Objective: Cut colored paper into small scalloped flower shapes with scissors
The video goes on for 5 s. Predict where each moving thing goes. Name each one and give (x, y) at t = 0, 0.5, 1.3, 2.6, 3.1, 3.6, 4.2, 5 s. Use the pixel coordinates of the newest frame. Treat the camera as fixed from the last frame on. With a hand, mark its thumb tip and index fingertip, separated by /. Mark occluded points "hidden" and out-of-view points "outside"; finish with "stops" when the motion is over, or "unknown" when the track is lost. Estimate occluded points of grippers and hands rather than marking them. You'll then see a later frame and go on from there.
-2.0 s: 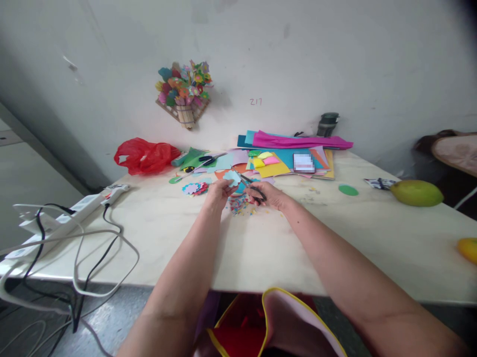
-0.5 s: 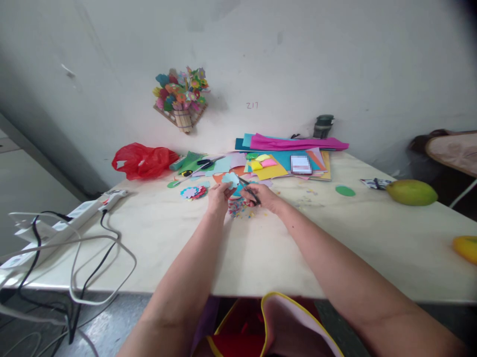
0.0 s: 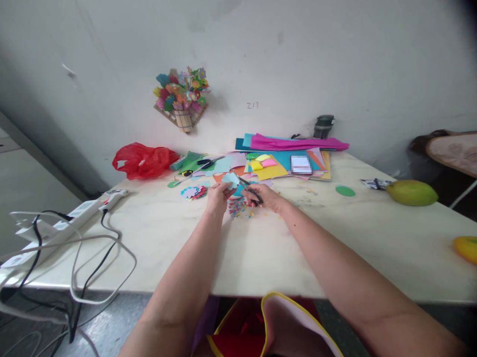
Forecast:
black-handled scissors: (250, 188) (250, 188) (248, 188) (244, 191) (251, 184) (258, 179) (256, 178) (249, 188)
light blue paper flower: (231, 180) (231, 180) (232, 179) (233, 178) (233, 178) (241, 185) (242, 187) (232, 179)
left hand: (232, 183)/(225, 187) (232, 183)/(225, 186) (234, 181)/(230, 184) (237, 181)/(234, 188) (235, 180)/(231, 184) (241, 189)/(237, 187) (243, 191)/(233, 192) (232, 182)/(225, 185)
right hand: (240, 195)/(244, 197) (239, 196)/(244, 195) (239, 187)/(243, 194) (236, 182)/(240, 194) (241, 180)/(247, 185) (250, 181)/(252, 178) (250, 186)/(252, 178) (242, 187)/(245, 193)

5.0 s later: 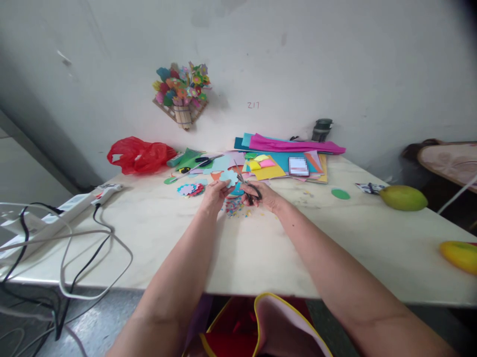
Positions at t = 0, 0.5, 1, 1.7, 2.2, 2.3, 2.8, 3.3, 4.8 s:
black-handled scissors: (247, 187) (246, 188) (246, 189) (246, 189) (250, 185) (253, 186) (252, 193) (255, 195) (255, 195)
light blue paper flower: (230, 178) (229, 178) (228, 178) (228, 178) (225, 176) (225, 176) (234, 180) (239, 185) (239, 186)
left hand: (229, 180)/(223, 184) (229, 181)/(222, 185) (229, 181)/(222, 185) (229, 181)/(223, 183) (226, 179)/(220, 183) (227, 179)/(222, 183) (236, 183)/(231, 186) (239, 186)/(234, 190) (239, 186)/(234, 191)
right hand: (240, 186)/(243, 192) (238, 188)/(241, 195) (236, 189)/(242, 195) (236, 190)/(242, 195) (245, 191)/(252, 190) (250, 193)/(257, 191) (256, 192)/(259, 193) (247, 187)/(244, 188) (246, 189)/(243, 189)

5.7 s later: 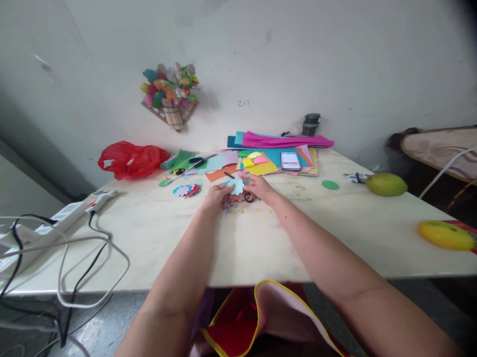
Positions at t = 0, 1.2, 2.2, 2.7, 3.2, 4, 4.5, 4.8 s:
black-handled scissors: (248, 193) (248, 193) (248, 193) (248, 193) (247, 190) (245, 183) (239, 185) (239, 187)
light blue paper flower: (236, 185) (251, 172) (256, 175) (273, 180) stops
lilac paper flower: hidden (237, 185) (236, 183) (234, 183) (232, 180) (225, 179) stops
left hand: (236, 186)/(233, 191) (238, 190)/(233, 190) (237, 188)/(233, 189) (236, 187)/(231, 189) (234, 185)/(230, 186) (229, 181)/(226, 182) (227, 180)/(225, 179) (227, 179)/(225, 178)
right hand: (241, 188)/(236, 179) (251, 173)/(252, 175) (259, 175)/(258, 174) (278, 180)/(280, 174) (248, 192)/(255, 189) (246, 190)/(247, 183) (234, 187)/(239, 190) (232, 189)/(237, 193)

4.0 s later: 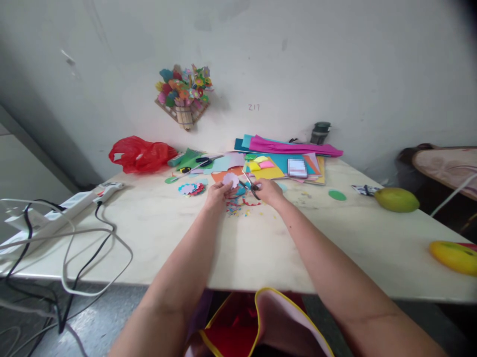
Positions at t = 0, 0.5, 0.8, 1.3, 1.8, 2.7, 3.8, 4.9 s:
right hand: (251, 193)/(252, 186) (239, 190)/(243, 193) (237, 191)/(242, 195) (237, 190)/(241, 195) (236, 191)/(241, 195) (239, 191)/(243, 196) (243, 193)/(247, 199) (242, 195)/(247, 199)

